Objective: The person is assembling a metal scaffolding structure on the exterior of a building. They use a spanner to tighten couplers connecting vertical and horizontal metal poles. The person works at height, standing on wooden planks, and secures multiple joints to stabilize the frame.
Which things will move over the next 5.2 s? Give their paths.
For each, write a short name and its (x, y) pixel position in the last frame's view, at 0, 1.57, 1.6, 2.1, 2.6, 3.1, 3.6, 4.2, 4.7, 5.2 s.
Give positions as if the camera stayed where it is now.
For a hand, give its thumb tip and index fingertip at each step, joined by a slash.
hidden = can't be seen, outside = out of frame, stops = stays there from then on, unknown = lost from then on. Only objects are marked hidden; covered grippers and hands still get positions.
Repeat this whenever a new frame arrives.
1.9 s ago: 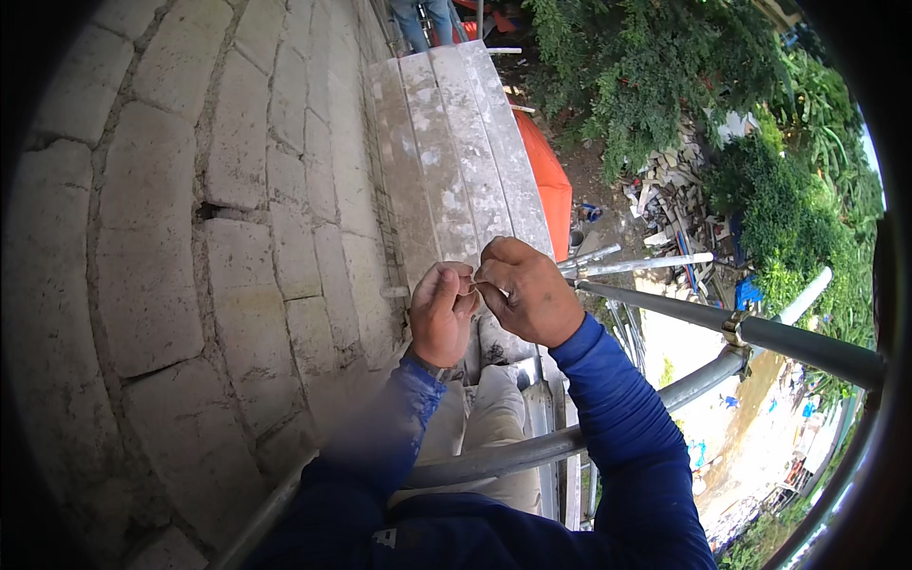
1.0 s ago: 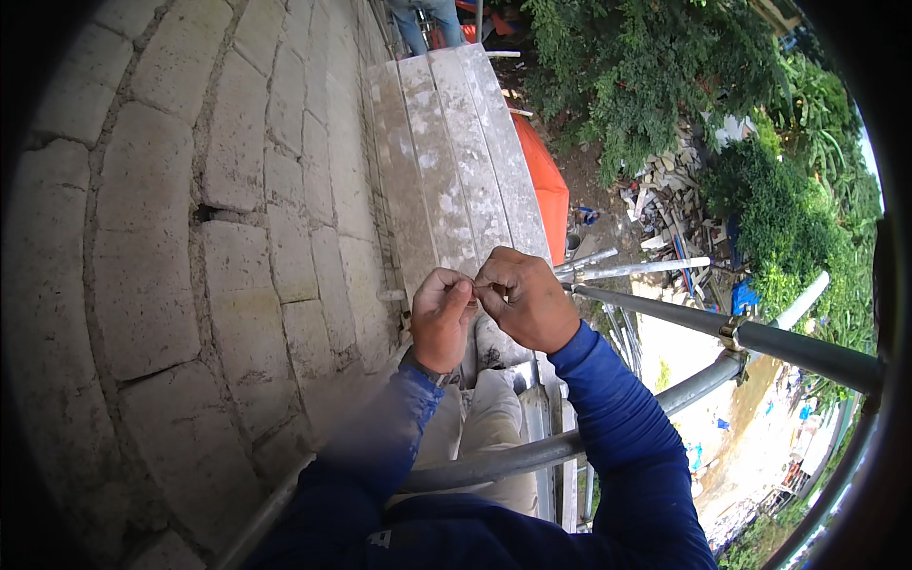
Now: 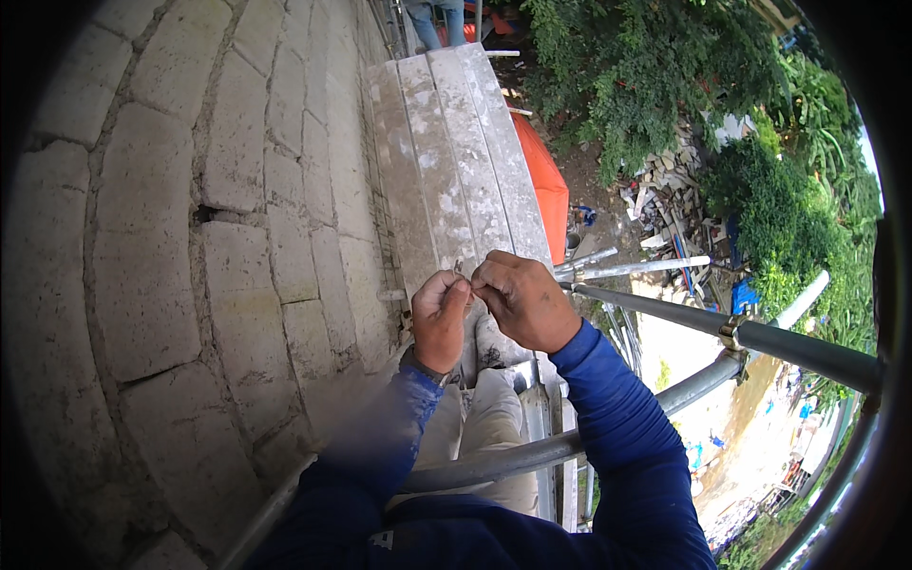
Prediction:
left hand: (463, 282)/(469, 293) (466, 281)/(470, 290) (466, 281)/(470, 290) (462, 281)/(470, 290) (474, 284)/(478, 289) (462, 282)/(473, 289) (452, 280)/(462, 292) (449, 278)/(456, 289) (445, 272)/(460, 281) (440, 270)/(454, 280)
right hand: (482, 293)/(481, 284) (494, 293)/(491, 285) (493, 293)/(491, 287) (495, 287)/(499, 284) (500, 282)/(504, 277) (500, 291)/(506, 288) (501, 293)/(506, 285) (493, 288)/(496, 290) (499, 288)/(500, 286) (501, 292)/(496, 287)

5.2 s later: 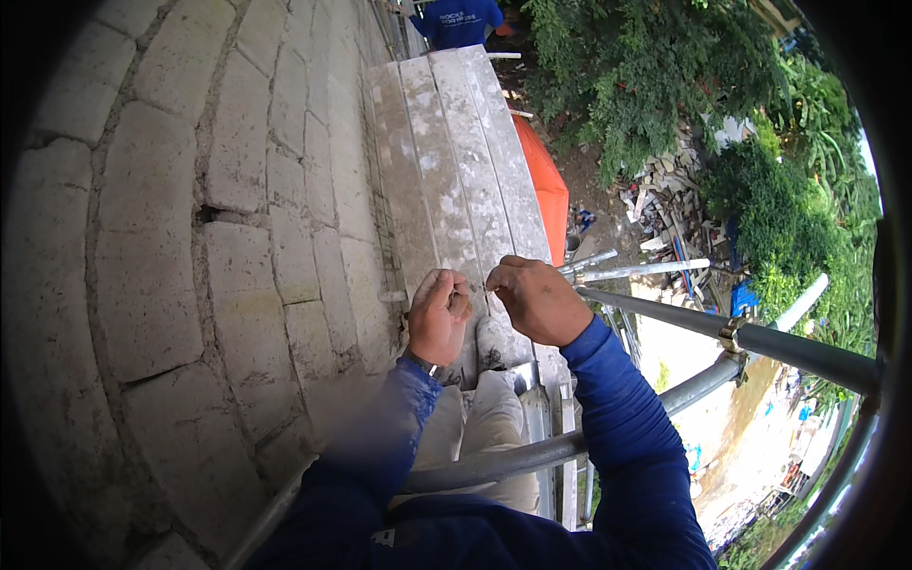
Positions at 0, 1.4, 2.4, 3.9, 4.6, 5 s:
thin white string: (480, 286) (462, 304) (471, 316) (515, 331) (482, 344) (542, 276)
left hand: (442, 272)/(457, 282) (444, 268)/(460, 284) (440, 312)/(451, 329) (485, 352)/(484, 358) (442, 367)/(446, 369) (446, 346)/(442, 355)
right hand: (503, 294)/(499, 289) (474, 318)/(474, 307) (506, 317)/(492, 307) (545, 319)/(552, 311) (563, 313)/(562, 303) (556, 266)/(562, 251)

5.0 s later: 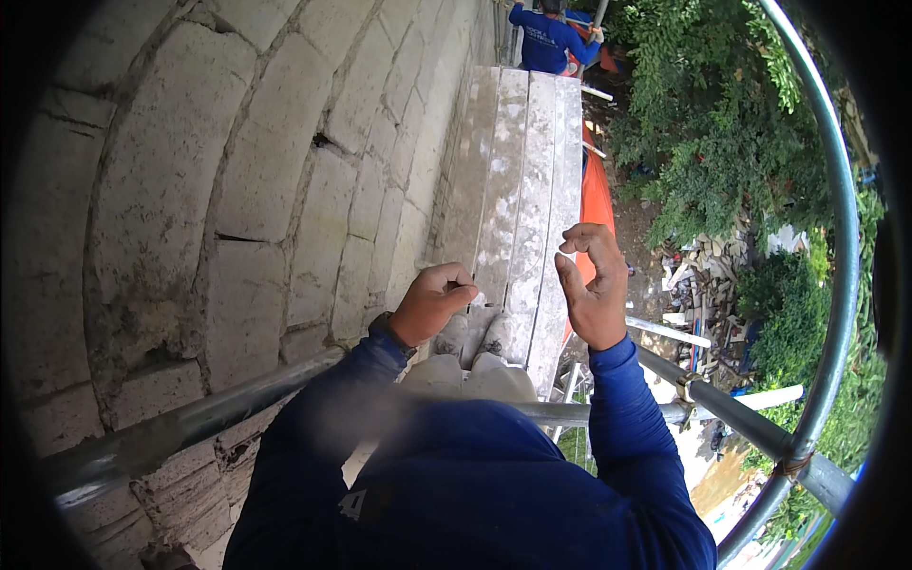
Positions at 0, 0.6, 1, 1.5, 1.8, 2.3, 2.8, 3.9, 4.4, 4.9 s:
thin white string: (549, 265) (510, 294) (560, 269) (571, 345) (576, 362) (573, 345) (559, 309) (562, 316) (528, 346) (564, 334)
left hand: (474, 292)/(468, 297) (501, 320)/(495, 320) (482, 318)/(477, 319) (523, 363)/(523, 357) (505, 346)/(504, 344) (486, 330)/(482, 331) (453, 303)/(451, 308) (439, 278)/(437, 289) (487, 321)/(486, 321) (496, 374)/(504, 365)
right hand: (558, 259)/(564, 250) (508, 292)/(490, 260) (588, 216)/(562, 189) (525, 219)/(530, 209) (593, 196)/(580, 195) (590, 208)/(584, 211) (564, 246)/(565, 248) (574, 275)/(569, 275) (535, 297)/(519, 321) (512, 230)/(495, 226)

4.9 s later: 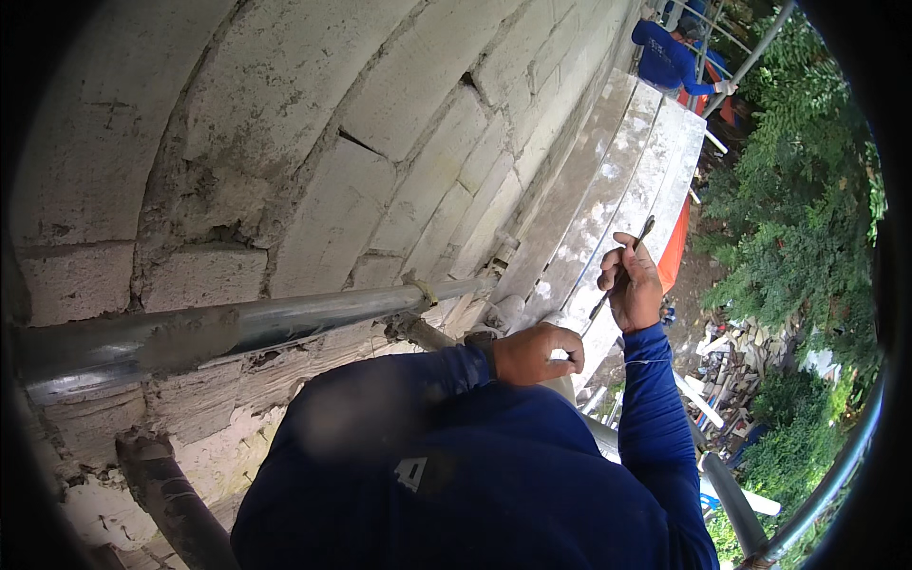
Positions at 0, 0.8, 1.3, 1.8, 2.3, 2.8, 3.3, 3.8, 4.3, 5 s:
thin white string: (637, 362) (563, 386) (521, 397) (524, 389) hidden hidden hidden (449, 354) stops
metal spanner: (623, 266) (519, 315) (455, 295) (447, 291) (446, 297) (458, 279) (457, 300) (442, 291) (457, 289) (439, 292)
left hand: (569, 375)/(578, 369) (399, 332)/(401, 327) (404, 289)/(404, 274) (406, 279)/(410, 278) stops
right hand: (631, 246)/(616, 235) (528, 328)/(521, 319) (480, 311)/(463, 291) (474, 312)/(452, 287) (465, 311)/(444, 288) (465, 290)/(446, 274) (477, 318)/(461, 293) (440, 300)/(449, 300) (479, 306)/(462, 288) (460, 314)/(446, 292)

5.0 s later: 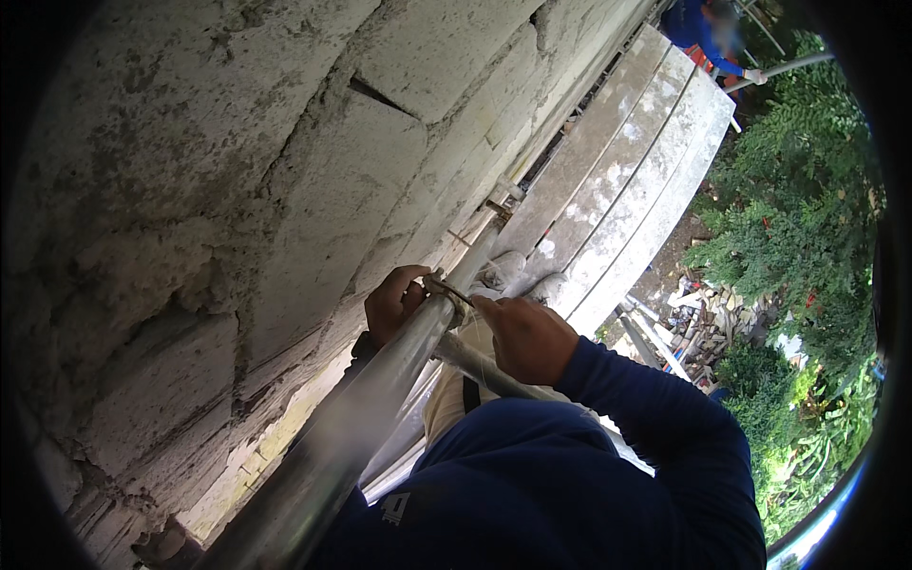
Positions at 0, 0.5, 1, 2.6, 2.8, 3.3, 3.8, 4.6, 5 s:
thin white string: (482, 382) hidden hidden hidden hidden hidden hidden hidden (613, 357)
metal spanner: (473, 304) (467, 302) (467, 285) (483, 302) (477, 285) (457, 269) (437, 248) (538, 260) (558, 253)
left hand: (417, 281)/(424, 271) (417, 287)/(421, 275) (419, 286)/(421, 276) (423, 290)/(423, 275) (428, 298)/(425, 277) (435, 299)/(433, 276) (422, 291)/(424, 268) (422, 280)/(428, 272) (408, 267)/(425, 256)
right hand: (501, 335)/(482, 302) (490, 333)/(472, 300) (482, 294)/(467, 279) (489, 320)/(469, 294) (474, 300)/(462, 283) (462, 273)/(459, 265) (449, 239)/(435, 229) (517, 261)/(512, 265) (550, 245)/(528, 250)

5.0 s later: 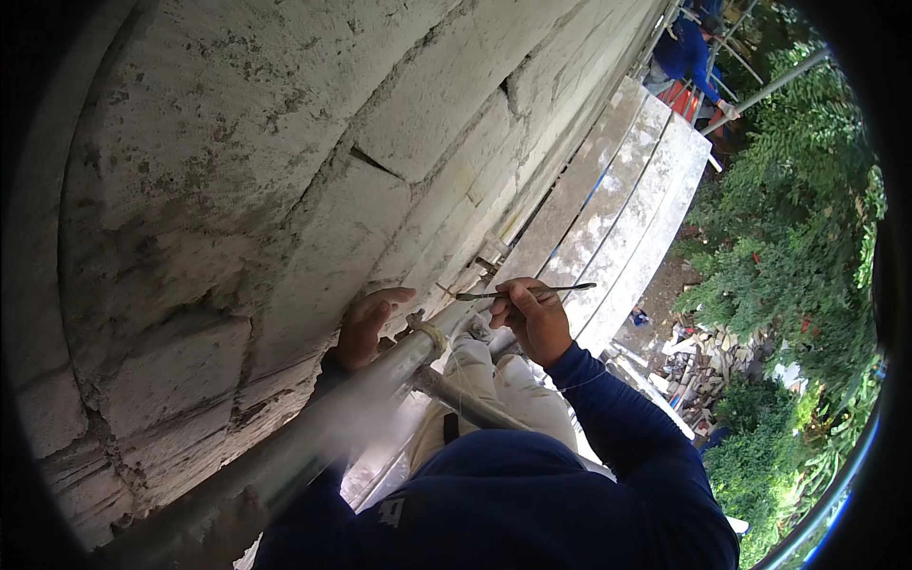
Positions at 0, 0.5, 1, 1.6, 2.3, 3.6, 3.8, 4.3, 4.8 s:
thin white string: (579, 382) (670, 355) (744, 324) (703, 360) (565, 389) hidden hidden (593, 383) (582, 395)
metal spanner: (524, 292) (495, 258) (741, 185) (691, 244) (489, 336) (452, 287) (468, 302) (459, 330) (452, 338)
left hand: (394, 304)/(410, 297) (453, 258)/(450, 258) (373, 281)/(408, 251) (442, 417)/(441, 397) (371, 363)/(366, 346) (400, 314)/(409, 305) stops
right hand: (516, 285)/(498, 290) (489, 328)/(486, 306) (742, 208)/(734, 198) (687, 259)/(679, 252) (504, 351)/(490, 328) (456, 297)/(449, 289) (483, 315)/(482, 308) (483, 349)/(474, 335) (476, 366)/(469, 342)

